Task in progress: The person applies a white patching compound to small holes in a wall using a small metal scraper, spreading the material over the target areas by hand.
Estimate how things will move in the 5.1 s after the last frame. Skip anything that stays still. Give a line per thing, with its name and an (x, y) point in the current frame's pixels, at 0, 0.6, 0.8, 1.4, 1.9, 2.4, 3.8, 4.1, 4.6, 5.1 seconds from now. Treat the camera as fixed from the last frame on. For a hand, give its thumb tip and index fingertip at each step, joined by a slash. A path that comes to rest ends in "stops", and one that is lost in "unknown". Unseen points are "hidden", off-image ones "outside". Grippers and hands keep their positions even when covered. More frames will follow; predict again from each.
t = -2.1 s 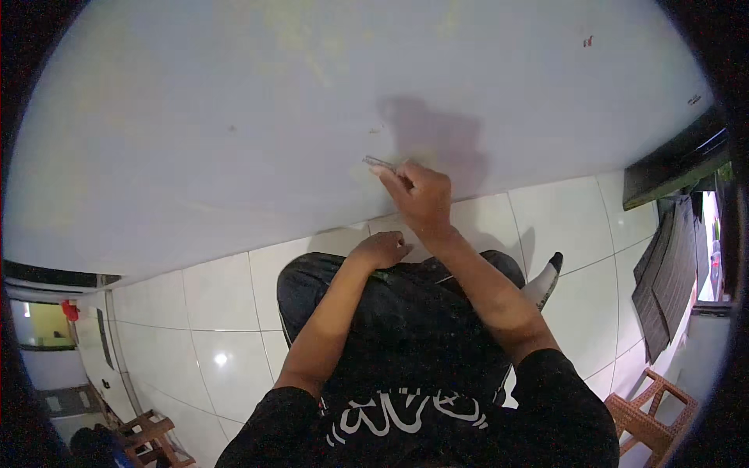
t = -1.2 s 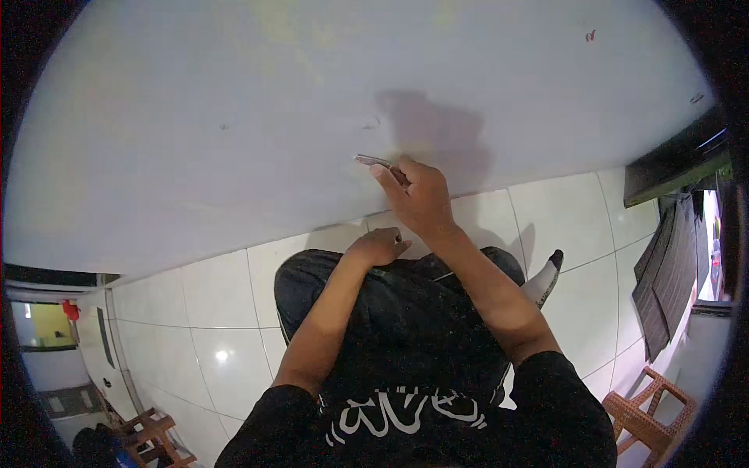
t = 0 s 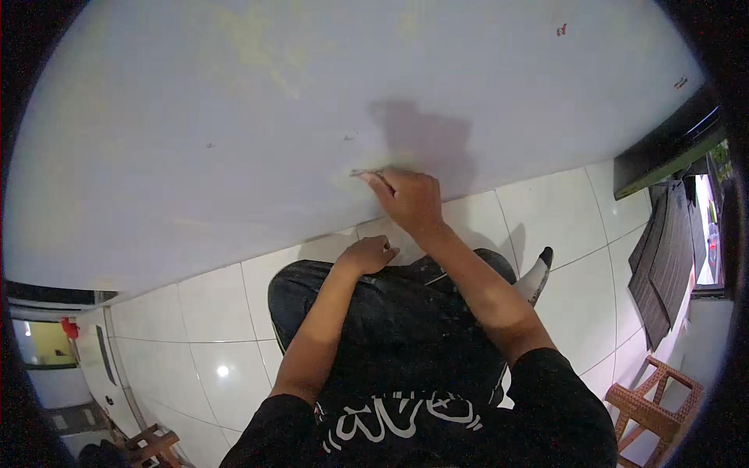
small thin gray scraper: (371, 172) (366, 177) (365, 173) (362, 179) (361, 179) (358, 179) (351, 177) (348, 175) (347, 176) (340, 181)
right hand: (365, 177)/(395, 193) (360, 181)/(389, 196) (361, 179)/(390, 194) (360, 184)/(385, 198) (358, 184)/(386, 198) (356, 184)/(385, 200) (346, 186)/(375, 199) stops

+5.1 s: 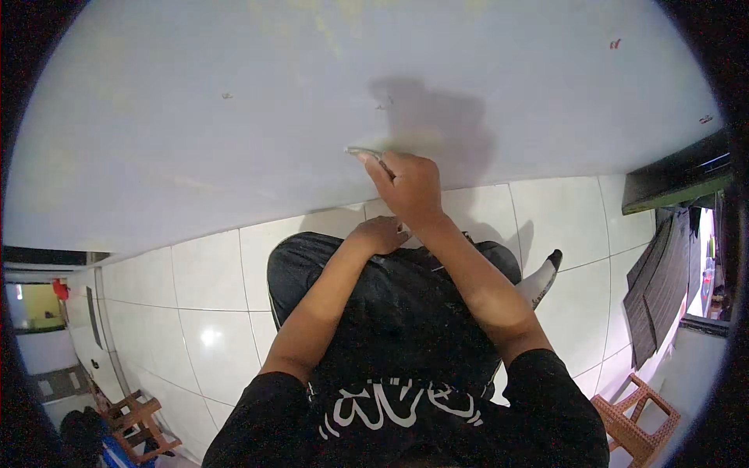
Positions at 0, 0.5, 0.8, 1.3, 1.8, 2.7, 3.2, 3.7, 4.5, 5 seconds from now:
small thin gray scraper: (369, 152) (386, 161) (394, 170) (391, 153) (384, 160) (387, 167) (385, 160) (383, 162) (386, 168) (388, 169)
right hand: (368, 159)/(397, 176) (380, 162)/(407, 176) (389, 169)/(413, 180) (386, 166)/(411, 178) (381, 168)/(407, 178) stops

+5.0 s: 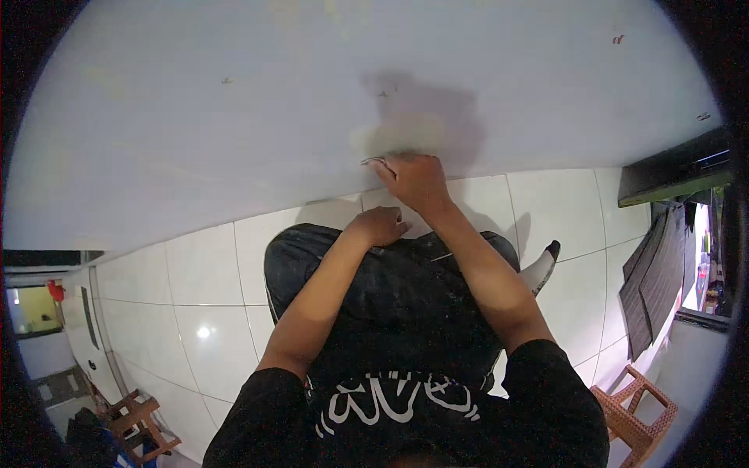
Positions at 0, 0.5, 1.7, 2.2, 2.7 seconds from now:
small thin gray scraper: (378, 159) (376, 142) (371, 155) (381, 160) (379, 151)

